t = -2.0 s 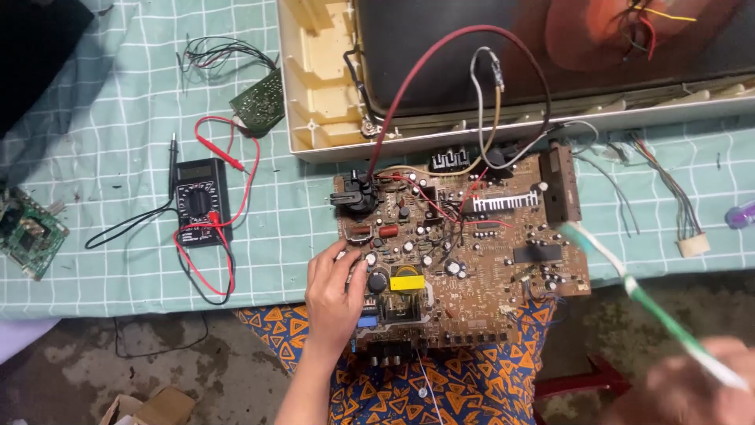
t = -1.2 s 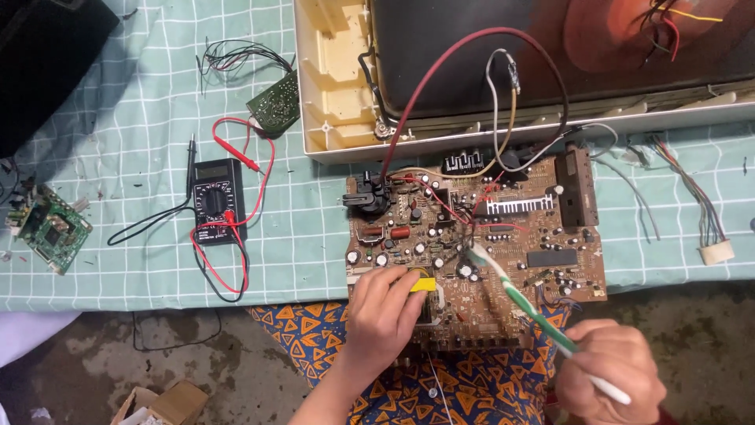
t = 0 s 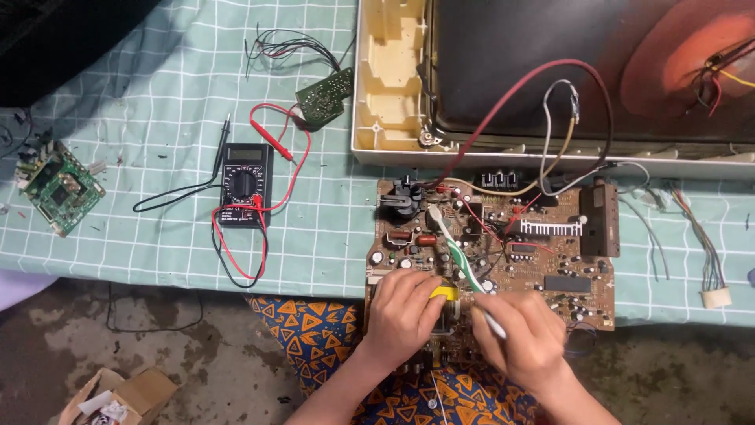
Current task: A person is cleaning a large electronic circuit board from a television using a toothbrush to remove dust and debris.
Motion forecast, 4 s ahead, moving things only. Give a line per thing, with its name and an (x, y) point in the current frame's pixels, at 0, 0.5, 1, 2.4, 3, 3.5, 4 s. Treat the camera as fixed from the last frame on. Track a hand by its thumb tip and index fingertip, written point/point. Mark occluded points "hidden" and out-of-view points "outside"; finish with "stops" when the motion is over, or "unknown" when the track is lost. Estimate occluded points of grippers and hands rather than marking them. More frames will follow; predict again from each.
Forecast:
green and white toothbrush: (465, 267) (462, 262) (525, 291) (632, 327) (626, 302) (609, 300) (637, 284)
right hand: (476, 310)/(481, 298) (474, 296)/(477, 290) (573, 320)/(572, 310) (694, 361)/(692, 344) (681, 313)/(678, 310) (665, 305)/(659, 304) (691, 299)/(686, 296)

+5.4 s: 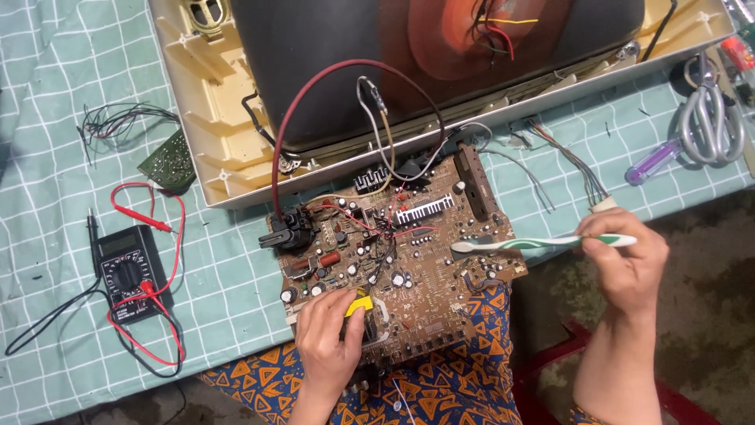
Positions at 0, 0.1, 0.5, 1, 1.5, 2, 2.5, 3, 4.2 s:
green and white toothbrush: (541, 243) (559, 241) (599, 240) (616, 248) (550, 293) (457, 323) (286, 376) (303, 389) (246, 370)
left hand: (360, 308)/(353, 292) (360, 308)/(353, 292) (361, 308)/(353, 292) (361, 308)/(352, 292) (361, 308)/(354, 292) (372, 367)/(375, 344) (295, 389)/(302, 366) (306, 395)/(308, 378) (238, 383)/(242, 375)
right hand: (596, 237)/(591, 237) (610, 236)/(605, 236) (653, 243)/(652, 240) (671, 251)/(673, 243) (607, 295)/(604, 286) (501, 384)/(508, 366) (421, 382)/(412, 343) (414, 334)/(411, 313) (390, 332)/(387, 320)

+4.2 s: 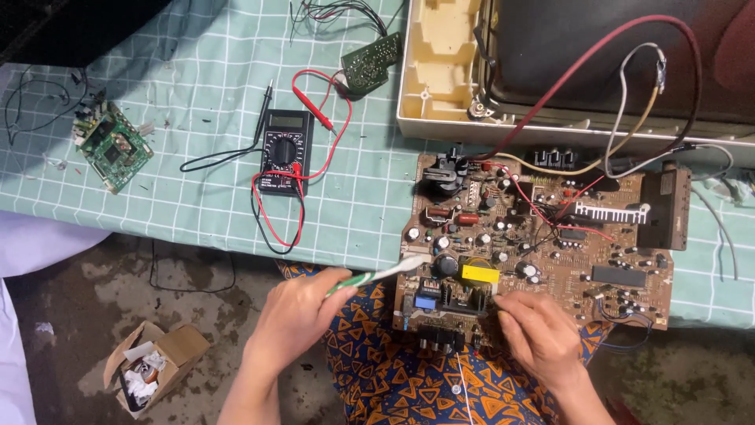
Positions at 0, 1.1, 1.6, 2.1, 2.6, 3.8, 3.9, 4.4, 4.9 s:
green and white toothbrush: (359, 281) (350, 231) (361, 218) (366, 191) (366, 219) (371, 180) (374, 179) (387, 190) (361, 182)
left hand: (352, 289)/(350, 284) (348, 237)/(344, 242) (361, 221)/(349, 231) (366, 199)/(354, 202) (357, 221)/(351, 229) (368, 187)/(364, 195) (368, 188)/(363, 192) (378, 194)/(373, 204) (361, 190)/(356, 199)

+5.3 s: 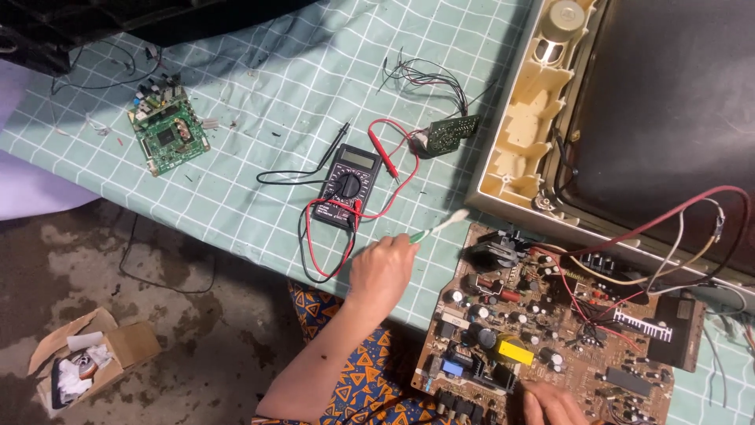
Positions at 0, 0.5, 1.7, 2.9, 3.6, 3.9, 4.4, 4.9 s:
green and white toothbrush: (419, 236) (434, 251) (432, 248) (403, 267) (458, 279) (481, 287) (499, 294) (541, 352)
left hand: (414, 245)/(405, 247) (424, 256)/(415, 258) (424, 254)/(411, 258) (406, 276)/(400, 268) (459, 286)/(452, 271) (452, 287)/(473, 278) (454, 332)/(492, 297) (539, 383)/(523, 331)
right hand: (531, 394)/(523, 381) (529, 395)/(523, 382) (528, 402)/(524, 387) (529, 406)/(532, 395) (533, 406)/(533, 398) (531, 406)/(533, 398) (543, 411)/(542, 402) (518, 409)/(526, 395)

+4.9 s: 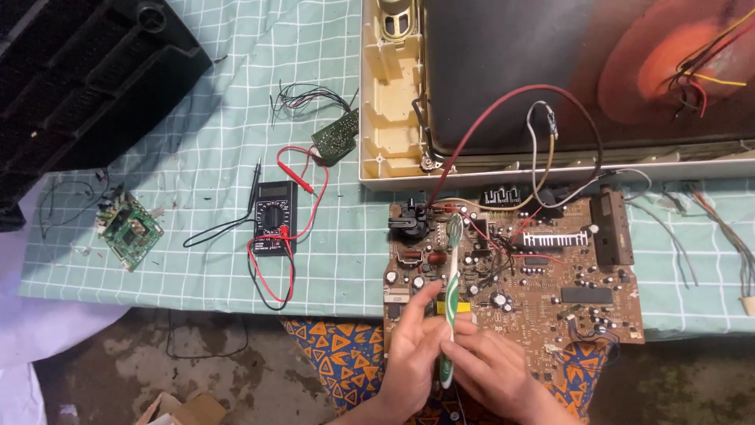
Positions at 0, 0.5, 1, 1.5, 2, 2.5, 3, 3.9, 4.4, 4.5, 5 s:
green and white toothbrush: (452, 297) (490, 308) (461, 289) (463, 288) (458, 295) (473, 285) (476, 310) (508, 315) (490, 298) (495, 298) (523, 302)
left hand: (447, 326)/(440, 284) (449, 331)/(456, 313) (450, 316)/(444, 296) (447, 317)/(441, 296) (445, 318)/(440, 297) (447, 317)/(441, 296) (448, 316)/(442, 295) (451, 315)/(445, 297) stops
right hand: (447, 356)/(444, 341) (493, 369)/(498, 354) (470, 328)/(469, 313) (467, 320)/(467, 305) (467, 321)/(466, 310) (480, 318)/(475, 305) (477, 330)/(479, 328) (517, 343)/(518, 332) (496, 328)/(495, 318) (504, 328)/(502, 317) (534, 326)/(528, 319)

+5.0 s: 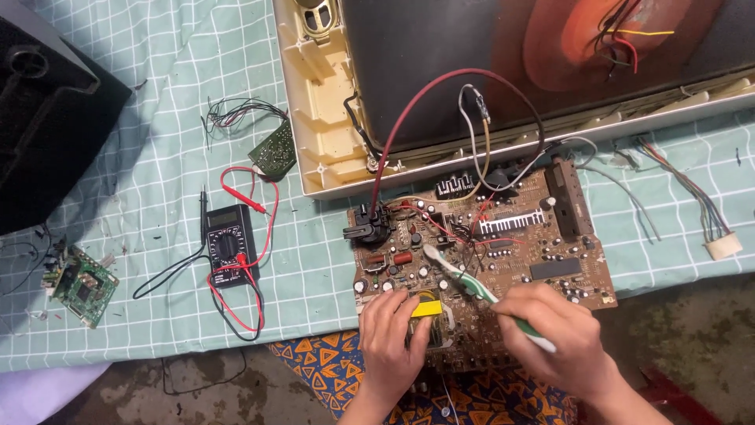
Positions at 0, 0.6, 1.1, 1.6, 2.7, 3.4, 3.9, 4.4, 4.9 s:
green and white toothbrush: (486, 295) (473, 296) (444, 287) (440, 300) (495, 338) (507, 350) (505, 349) (491, 322) (533, 302)
left hand: (428, 316)/(417, 298) (427, 317)/(416, 297) (424, 319)/(414, 298) (422, 319)/(413, 300) (396, 270)/(413, 257) (396, 264)/(409, 267) (407, 257)/(409, 260) (400, 290)/(394, 292) (421, 313)/(412, 300)
right hand: (500, 318)/(494, 312) (487, 312)/(484, 310) (440, 321)/(447, 314) (427, 344)/(441, 329) (512, 380)/(508, 367) (523, 385)/(516, 375) (521, 383)/(515, 375) (510, 360)/(508, 350) (561, 313)/(562, 306)

